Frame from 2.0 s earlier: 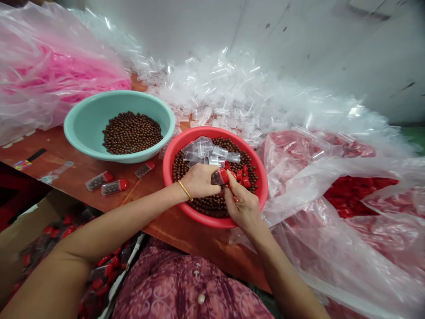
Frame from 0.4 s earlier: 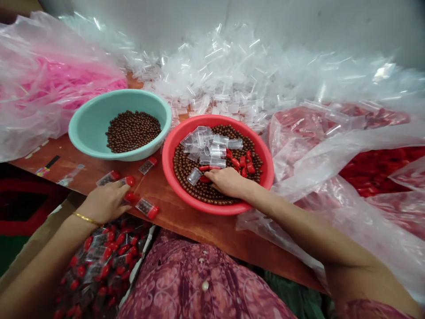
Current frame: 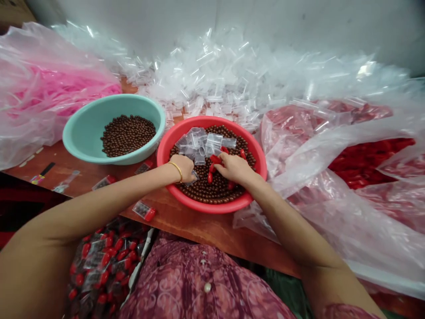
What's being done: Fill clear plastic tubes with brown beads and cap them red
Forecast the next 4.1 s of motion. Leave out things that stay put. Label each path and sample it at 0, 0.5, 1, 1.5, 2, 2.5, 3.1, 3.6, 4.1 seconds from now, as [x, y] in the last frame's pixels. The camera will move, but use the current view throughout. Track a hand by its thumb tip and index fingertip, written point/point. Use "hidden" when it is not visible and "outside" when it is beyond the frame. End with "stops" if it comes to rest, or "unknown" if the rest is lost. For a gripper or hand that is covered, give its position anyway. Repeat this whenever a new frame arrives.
clear plastic tube: [193, 175] [204, 168] [219, 158] [206, 149] [206, 148] [212, 157] [221, 155] [213, 152] [217, 154]
red cap: [216, 159] [223, 147] [238, 136] [228, 154] [227, 168] [236, 137] [231, 145] hidden hidden
left hand: [197, 177]/[186, 171] [215, 181]/[215, 181] [225, 171]/[223, 160] [217, 159]/[212, 147] [215, 157]/[214, 148] [211, 170]/[222, 155] [224, 164]/[228, 159] [209, 153]/[219, 148] [222, 166]/[223, 155]
right hand: [216, 165]/[218, 162] [222, 152]/[223, 148] [234, 140]/[233, 137] [228, 156]/[230, 158] [227, 170]/[229, 176] [223, 143]/[224, 148] [232, 150]/[230, 152] [228, 180]/[230, 179] unknown

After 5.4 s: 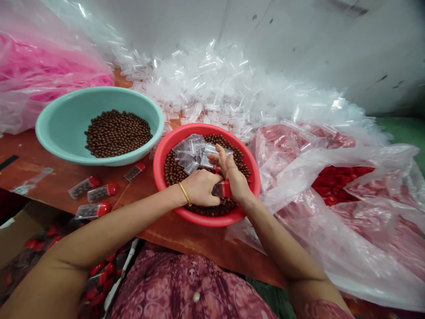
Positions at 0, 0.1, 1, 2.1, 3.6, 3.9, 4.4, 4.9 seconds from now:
clear plastic tube: [218, 190] [216, 189] [106, 203] hidden [96, 207] stops
red cap: [226, 189] [223, 189] [110, 199] hidden hidden [109, 203] stops
clear plastic tube: hidden hidden [197, 180] [206, 182] [224, 167] [220, 169] [222, 179] [221, 179]
red cap: hidden hidden hidden [237, 164] [233, 161] [228, 164] [230, 179] [228, 179]
left hand: [216, 199]/[215, 194] [213, 198]/[213, 193] [113, 201]/[112, 195] [205, 186]/[196, 185] [229, 175]/[224, 172] [223, 178]/[221, 172] [222, 189]/[219, 185] [219, 186]/[216, 179]
right hand: [228, 152]/[213, 145] [221, 156]/[211, 148] [209, 190]/[205, 191] [234, 165]/[231, 167] [237, 164]/[225, 154] [229, 173]/[222, 156] [252, 149]/[225, 153] [243, 143]/[212, 142]

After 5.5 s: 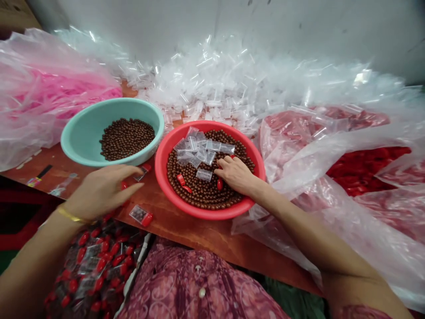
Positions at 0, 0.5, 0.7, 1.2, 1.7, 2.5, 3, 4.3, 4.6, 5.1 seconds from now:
red cap: [124, 185] hidden hidden hidden [121, 199] stops
clear plastic tube: [204, 175] [210, 169] [213, 166] [221, 160] [219, 160] [211, 168] [213, 156] [212, 162] [213, 176] [182, 165]
red cap: hidden [233, 153] [256, 146] [245, 150] [225, 152] [231, 162] [223, 151] [217, 160] [220, 175] [191, 160]
left hand: [141, 182]/[143, 176] [204, 180]/[200, 180] [213, 175]/[209, 174] [225, 168]/[225, 162] [224, 169]/[224, 164] [214, 173]/[217, 173] [215, 166]/[217, 163] [217, 173]/[221, 168] [217, 185]/[218, 180] [195, 171]/[192, 164]
right hand: [218, 174]/[218, 176] [229, 160]/[227, 161] [245, 153]/[247, 155] [246, 154]/[252, 156] [232, 162]/[227, 159] [217, 173]/[223, 168] [229, 152]/[226, 159] [239, 141]/[220, 151] [228, 134]/[208, 134] [209, 151]/[201, 153]

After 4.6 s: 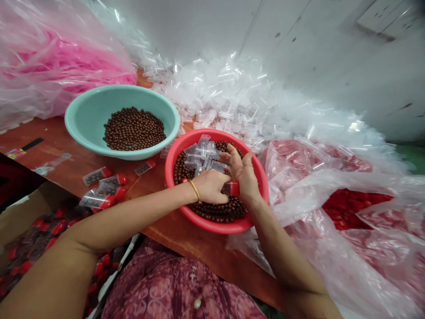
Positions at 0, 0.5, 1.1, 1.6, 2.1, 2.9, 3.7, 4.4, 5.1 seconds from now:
clear plastic tube: [226, 189] [204, 172] hidden hidden hidden [103, 193] stops
red cap: [234, 189] [215, 170] hidden hidden hidden [118, 190] stops
clear plastic tube: hidden hidden [207, 183] [216, 180] [220, 180] [228, 178] [232, 176] [230, 175] [226, 176]
red cap: hidden hidden hidden [237, 180] [250, 175] [237, 177] [248, 175] [239, 171] [234, 174]
left hand: [225, 197]/[225, 191] [212, 180]/[206, 172] [152, 189]/[150, 181] [214, 186]/[207, 183] [229, 181]/[225, 180] [234, 181]/[232, 177] [228, 190]/[232, 184] [237, 185]/[232, 182] [233, 187]/[228, 184]
right hand: [248, 150]/[223, 144] [226, 162]/[213, 161] [219, 193]/[215, 194] [241, 177]/[239, 178] [261, 170]/[251, 173] [236, 180]/[236, 175] [234, 183]/[242, 183] [245, 171]/[233, 167] [238, 174]/[229, 168]

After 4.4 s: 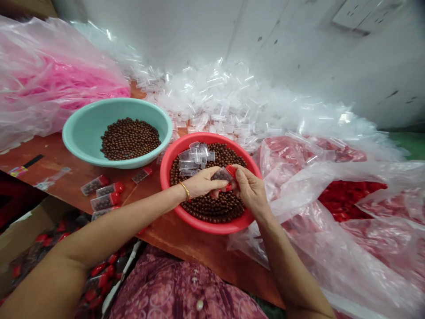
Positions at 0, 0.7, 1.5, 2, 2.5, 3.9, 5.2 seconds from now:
clear plastic tube: [222, 175] [219, 177] [220, 190] [164, 175] hidden hidden hidden
red cap: [231, 171] [227, 174] [227, 190] [174, 172] hidden hidden hidden
clear plastic tube: hidden hidden hidden [207, 186] [207, 186] [225, 172] [230, 182]
red cap: hidden hidden hidden [217, 190] [231, 170] [242, 167] [239, 181]
left hand: [230, 184]/[226, 181] [226, 187]/[222, 184] [220, 201]/[219, 198] [175, 181]/[170, 179] [188, 183]/[196, 186] [232, 185]/[230, 175] [227, 193]/[225, 187]
right hand: [236, 170]/[226, 167] [230, 174]/[222, 168] [224, 159]/[205, 157] [222, 184]/[220, 183] [232, 180]/[230, 176] [247, 165]/[244, 161] [252, 159]/[237, 150]

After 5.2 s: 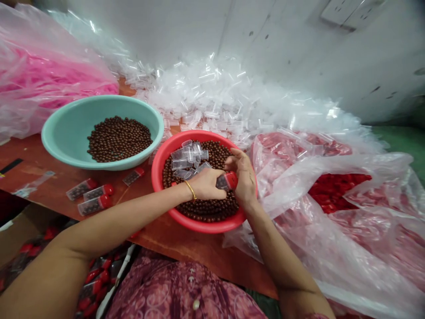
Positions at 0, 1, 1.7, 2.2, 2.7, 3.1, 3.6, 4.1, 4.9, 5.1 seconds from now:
clear plastic tube: [223, 182] [111, 210] [114, 217] [114, 217] [114, 217] [114, 217] hidden hidden hidden hidden
red cap: [232, 180] [120, 201] [122, 206] [122, 206] [122, 206] hidden hidden hidden hidden hidden
clear plastic tube: hidden hidden hidden [201, 191] [203, 203] [207, 188] [222, 171] [222, 173] [219, 175] [218, 173]
red cap: hidden [175, 189] [203, 183] [225, 179] [241, 175] [244, 177] [253, 174] [239, 167] [227, 172] [229, 166]
left hand: [221, 192]/[219, 187] [113, 188]/[114, 190] [200, 180]/[199, 188] [194, 178]/[193, 179] [207, 193]/[214, 206] [207, 194]/[197, 194] [224, 178]/[223, 173] [230, 177]/[223, 172] [222, 185]/[222, 178] [221, 183]/[221, 177]
right hand: [244, 158]/[229, 148] [211, 173]/[206, 163] [173, 196]/[176, 188] [222, 179]/[218, 179] [246, 171]/[239, 170] [249, 171]/[242, 171] [260, 166]/[250, 164] [241, 170]/[236, 166] [232, 170]/[226, 172] [230, 171]/[226, 164]

